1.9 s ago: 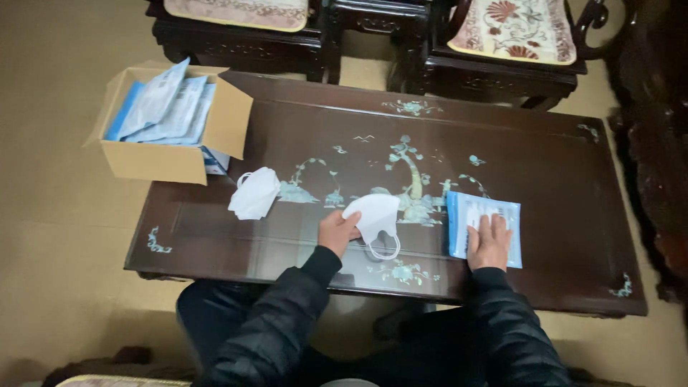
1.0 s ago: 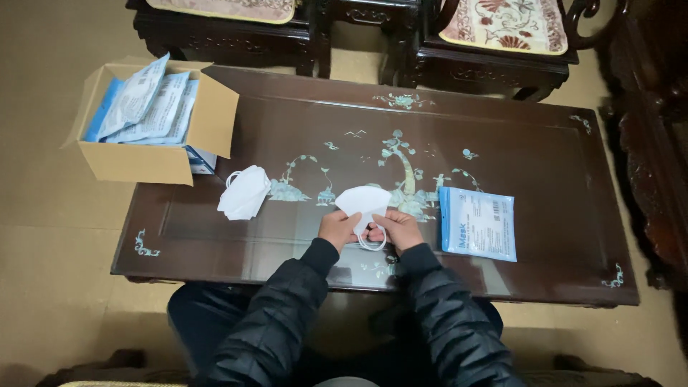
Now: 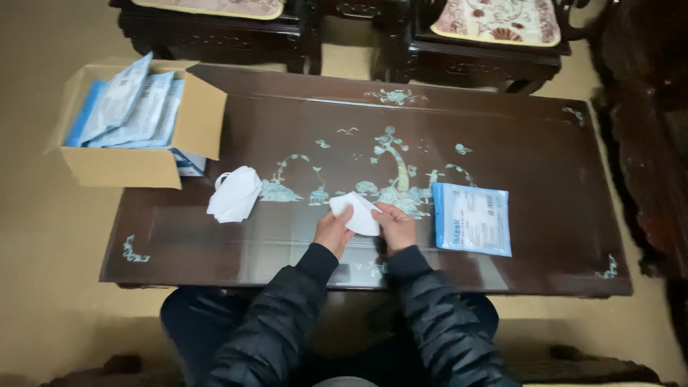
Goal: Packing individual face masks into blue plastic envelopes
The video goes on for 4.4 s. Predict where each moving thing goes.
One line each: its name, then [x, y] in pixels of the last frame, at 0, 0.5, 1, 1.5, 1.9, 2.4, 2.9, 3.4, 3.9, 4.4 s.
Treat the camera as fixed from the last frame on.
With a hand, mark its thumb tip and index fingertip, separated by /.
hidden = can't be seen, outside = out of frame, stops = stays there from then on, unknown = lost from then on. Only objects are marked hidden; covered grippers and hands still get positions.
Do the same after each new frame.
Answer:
white folded face mask: [358, 213] [358, 216] [380, 230] [356, 220] hidden hidden hidden hidden hidden hidden
blue plastic mask envelope: [472, 219] [473, 218] [422, 215] [389, 221] [390, 220] [390, 219] [389, 220] [389, 220] [467, 219] [474, 218]
left hand: [348, 202]/[348, 203] [355, 210]/[349, 208] [377, 224]/[372, 221] [351, 210]/[349, 213] [396, 212]/[381, 210] [381, 218]/[372, 216] [378, 221]/[372, 219] [363, 214]/[356, 221] [328, 216]/[326, 211] [233, 201]/[218, 192]
right hand: [374, 212]/[380, 205] [435, 219]/[457, 211] [406, 224]/[409, 224] [388, 218]/[399, 200] [389, 221]/[398, 198] [387, 223]/[395, 200] [385, 223]/[392, 200] [378, 224]/[388, 202] [455, 217]/[464, 202] [467, 215]/[478, 202]

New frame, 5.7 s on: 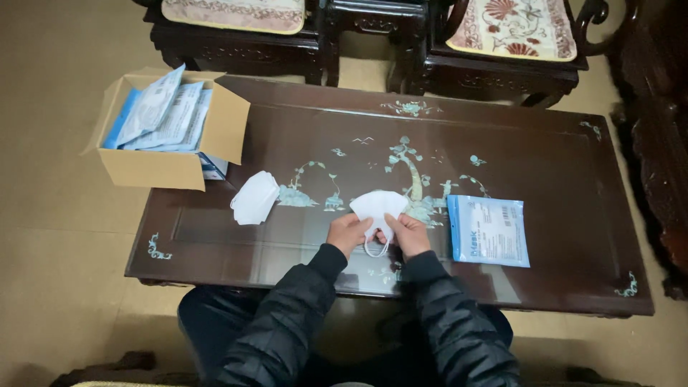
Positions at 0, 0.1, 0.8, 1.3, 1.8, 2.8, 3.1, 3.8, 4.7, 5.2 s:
white folded face mask: [378, 207] [373, 207] [380, 235] [372, 224] [373, 227] [368, 227] hidden hidden hidden hidden
blue plastic mask envelope: [488, 230] [488, 230] [488, 230] [488, 230] [487, 231] [399, 232] [400, 230] [402, 229] [409, 230] [486, 229]
left hand: [371, 217]/[367, 218] [373, 220]/[370, 221] [364, 228]/[369, 221] [372, 219]/[366, 219] [371, 220]/[367, 219] [365, 221]/[363, 224] [397, 226]/[385, 227] [397, 222]/[382, 222] [335, 221]/[333, 216] [338, 220]/[335, 215]
right hand: [381, 217]/[382, 224] [382, 219]/[383, 223] [392, 220]/[386, 220] [438, 216]/[447, 209] [454, 234]/[469, 229] [403, 226]/[414, 211] [403, 229]/[412, 207] [398, 234]/[405, 211] [400, 230]/[411, 210] [477, 227]/[489, 212]

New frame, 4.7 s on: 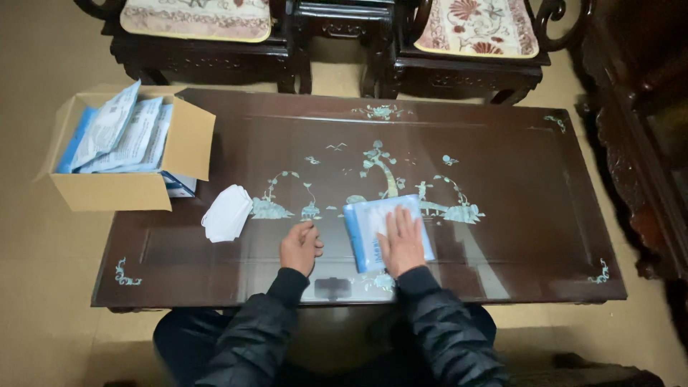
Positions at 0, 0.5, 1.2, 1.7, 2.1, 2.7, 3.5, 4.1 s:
white folded face mask: [228, 213] [228, 213] [232, 207] [235, 204] [359, 217] [361, 218] [363, 232] [354, 233]
blue plastic mask envelope: [388, 233] [464, 226] stops
left hand: [314, 230]/[311, 225] [317, 229]/[314, 223] [231, 222]/[209, 211] [234, 215]/[229, 214] [342, 226]/[338, 221] [346, 225]/[347, 224] [354, 234]/[353, 227] [350, 225]/[347, 223]
right hand: [380, 234]/[389, 213] [455, 224]/[465, 209] [455, 221]/[466, 208] [454, 223]/[465, 208] [453, 224]/[466, 210] [366, 228]/[368, 222] [374, 228]/[367, 233] [417, 215]/[429, 208]

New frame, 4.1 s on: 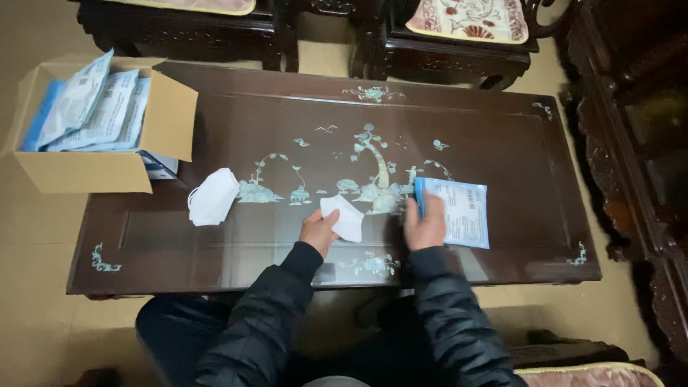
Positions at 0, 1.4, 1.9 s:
blue plastic mask envelope: [451, 213] [373, 221] [373, 221]
left hand: [340, 211]/[336, 209] [350, 206]/[348, 208] [365, 220]/[356, 222]
right hand: [407, 201]/[419, 194] [374, 218]/[383, 196] [371, 221]/[379, 197]

